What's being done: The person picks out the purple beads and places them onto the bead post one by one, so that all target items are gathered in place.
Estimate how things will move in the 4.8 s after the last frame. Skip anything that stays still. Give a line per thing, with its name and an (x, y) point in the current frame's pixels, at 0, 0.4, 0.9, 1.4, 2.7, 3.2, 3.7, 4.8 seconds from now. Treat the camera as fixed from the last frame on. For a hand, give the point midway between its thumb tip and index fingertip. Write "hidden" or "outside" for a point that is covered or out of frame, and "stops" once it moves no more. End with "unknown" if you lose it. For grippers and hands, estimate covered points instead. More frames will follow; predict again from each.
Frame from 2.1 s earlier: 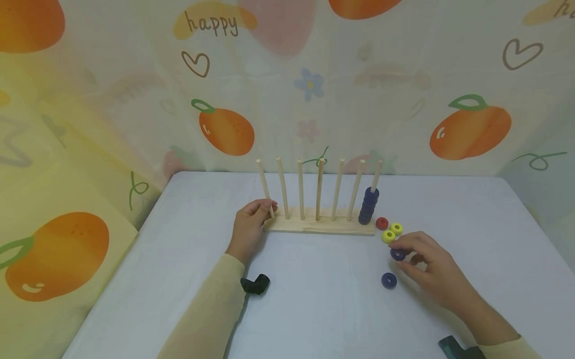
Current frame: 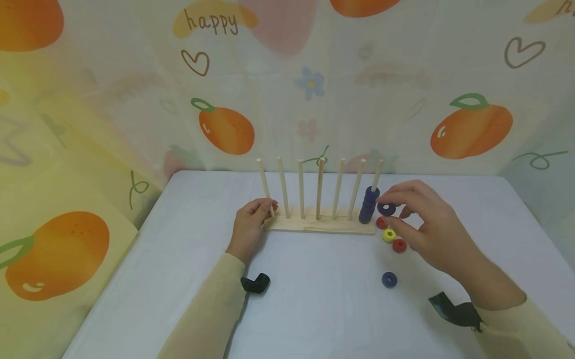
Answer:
purple ring bead: (386, 207) (385, 197) (381, 178) (382, 165) (382, 159) (380, 165) (374, 185) (374, 185)
right hand: (375, 214) (374, 201) (371, 182) (373, 168) (370, 161) (369, 166) (370, 166) (393, 168)

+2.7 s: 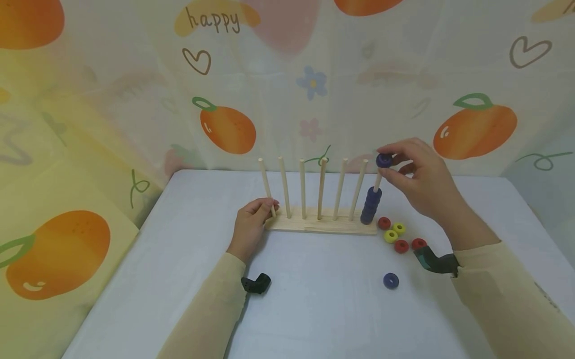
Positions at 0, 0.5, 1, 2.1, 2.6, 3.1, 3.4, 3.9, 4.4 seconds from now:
purple ring bead: (385, 160) (383, 165) (376, 185) stops
right hand: (373, 161) (372, 166) (372, 166) (396, 168) (408, 184) (413, 207) (407, 222) (403, 244) (397, 261)

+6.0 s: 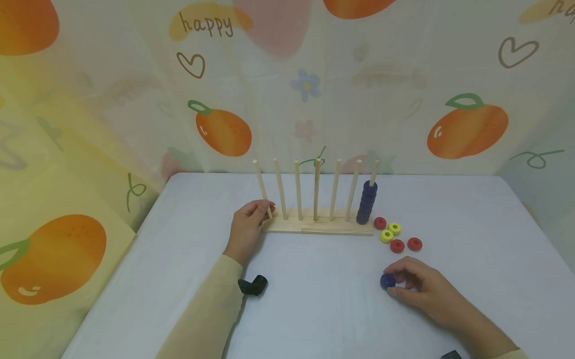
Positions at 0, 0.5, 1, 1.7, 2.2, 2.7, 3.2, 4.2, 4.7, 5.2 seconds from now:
purple ring bead: (387, 281) (388, 281) (389, 278) (385, 281) (382, 281) (381, 275) (380, 263) (387, 229) (390, 214) (388, 196)
right hand: (380, 279) (380, 280) (380, 279) (375, 282) (372, 282) (371, 277) (368, 265) (379, 235) (380, 218) (379, 201)

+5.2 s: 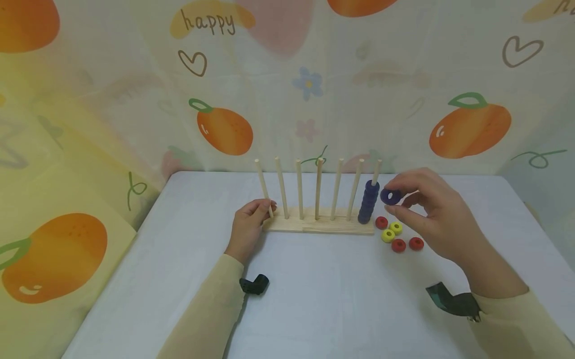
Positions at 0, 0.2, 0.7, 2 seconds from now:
purple ring bead: (391, 195) (389, 189) (384, 170) (374, 179)
right hand: (382, 201) (380, 193) (374, 173) (370, 167)

